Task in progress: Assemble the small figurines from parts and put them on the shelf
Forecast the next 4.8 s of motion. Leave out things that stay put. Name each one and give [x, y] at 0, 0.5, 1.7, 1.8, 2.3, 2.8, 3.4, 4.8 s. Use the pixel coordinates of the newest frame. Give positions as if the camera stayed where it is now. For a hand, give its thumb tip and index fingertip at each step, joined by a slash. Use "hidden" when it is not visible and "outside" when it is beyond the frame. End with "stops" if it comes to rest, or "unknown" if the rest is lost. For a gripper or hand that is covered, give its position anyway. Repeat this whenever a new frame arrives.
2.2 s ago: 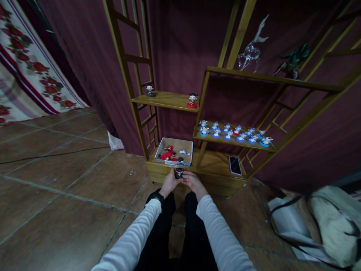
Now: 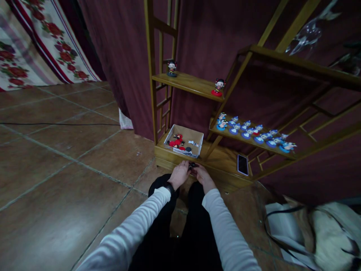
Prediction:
black-haired figurine on dark base: [192, 166] [187, 162] [186, 162] [187, 161] [187, 159] [187, 160] [188, 160] [186, 163]
left hand: [189, 172]/[190, 163] [190, 168]/[189, 164] [190, 169]/[188, 164] [190, 169]/[187, 164] [190, 167]/[188, 163] [190, 166]/[188, 163] [188, 164]/[188, 161] [186, 165]/[186, 163]

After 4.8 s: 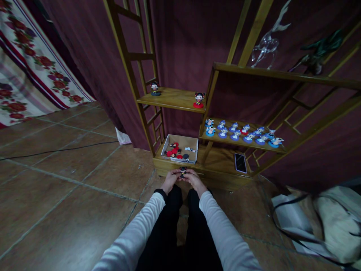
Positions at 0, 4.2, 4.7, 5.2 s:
black-haired figurine on dark base: [183, 172] hidden hidden [144, 93]
right hand: [184, 175]/[185, 172] [153, 94]/[156, 92] [167, 112]/[163, 106] [190, 166]/[189, 164]

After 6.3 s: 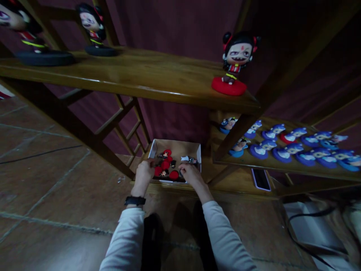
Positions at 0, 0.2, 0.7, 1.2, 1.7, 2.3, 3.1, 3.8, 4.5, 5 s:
dark round base: [182, 172] [182, 172] [183, 173] [188, 164] [187, 163] [146, 159] [150, 158] [184, 171] [181, 173] [181, 174]
black-haired figurine body: [173, 163] [173, 163] [173, 163] [173, 163] [173, 163] [173, 163] [172, 162] [197, 164] [190, 168] [189, 171]
left hand: [154, 165]/[156, 162] [156, 169]/[158, 165] [162, 169]/[164, 168] [151, 167]/[153, 165] [161, 166]/[161, 161] [146, 160]/[145, 153] [149, 161]/[147, 154] [181, 172]/[181, 167] [181, 169]/[180, 168] [183, 169]/[182, 171]
right hand: [183, 171]/[178, 169] [185, 170]/[180, 168] [185, 177]/[182, 169] [188, 167]/[185, 164] [185, 165]/[183, 164] [176, 160]/[171, 156] [171, 156]/[172, 155] [192, 168]/[194, 161] [187, 174]/[184, 167] [189, 176]/[182, 171]

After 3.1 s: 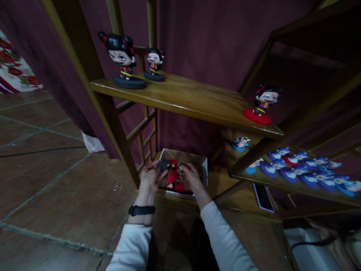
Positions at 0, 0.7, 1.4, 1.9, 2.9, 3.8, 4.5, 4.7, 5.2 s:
dark round base: [162, 166] [195, 182] [192, 184] [192, 186] [192, 186] [191, 185] [190, 185] [192, 183] [195, 181]
black-haired figurine body: [180, 172] [207, 177] [199, 180] [198, 182] [199, 178] [197, 175] [192, 175] [193, 172] [193, 170]
left hand: [161, 168]/[160, 162] [191, 183]/[191, 178] [192, 180]/[191, 179] [194, 180]/[192, 182] [193, 179]/[192, 179] [192, 178]/[191, 179] [191, 175]/[190, 176] [191, 175]/[190, 174] [193, 177]/[192, 172]
right hand: [182, 166]/[182, 165] [204, 180]/[205, 173] [199, 185]/[195, 178] [200, 187]/[194, 182] [201, 184]/[200, 174] [196, 183]/[198, 174] [198, 183]/[194, 177] [199, 178]/[198, 175] [199, 177]/[199, 177]

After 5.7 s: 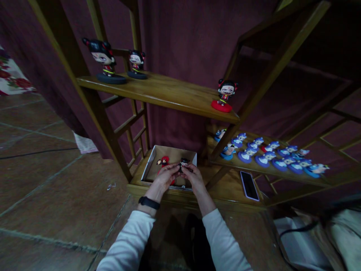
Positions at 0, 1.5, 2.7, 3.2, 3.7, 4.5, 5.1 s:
black-haired figurine on red base: [225, 96] [225, 96] [218, 95] [153, 143] [137, 134] [151, 76] [154, 78]
dark round base: [183, 172] [182, 212] [194, 231] [199, 225] [198, 217] [206, 230] [194, 233]
black-haired figurine body: [184, 164] [183, 201] [196, 219] [202, 212] [203, 206] [211, 214] [196, 216]
left hand: [181, 168]/[180, 165] [184, 213]/[181, 201] [237, 105]/[222, 84] [171, 162]/[145, 133] [141, 159]/[126, 136] [157, 96]/[143, 73] [208, 241]/[198, 213]
right hand: [182, 168]/[184, 167] [189, 212]/[188, 202] [204, 235]/[200, 219] [208, 229]/[205, 217] [210, 224]/[207, 208] [222, 236]/[217, 216] [207, 235]/[202, 214]

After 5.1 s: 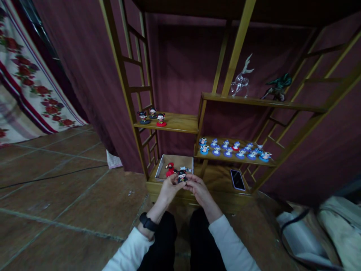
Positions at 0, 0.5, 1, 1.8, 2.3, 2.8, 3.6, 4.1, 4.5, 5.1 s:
dark round base: [182, 183] [183, 193] [183, 191] [182, 189] [183, 187] [184, 188] hidden hidden hidden [183, 185]
black-haired figurine body: [182, 176] [183, 185] [185, 185] [183, 185] [184, 183] [187, 183] [191, 183] [191, 185] [190, 184] [186, 181]
left hand: [186, 183]/[184, 177] [184, 189]/[184, 188] [186, 195]/[185, 187] [184, 191]/[183, 184] [185, 190]/[185, 179] unknown
right hand: [187, 182]/[186, 177] [186, 190]/[186, 187] [187, 191]/[188, 188] [188, 190]/[188, 186] [188, 189]/[190, 185] [189, 188]/[190, 185] [190, 191]/[193, 187] [190, 191]/[192, 186] [191, 191]/[192, 187] [190, 187]/[190, 184]

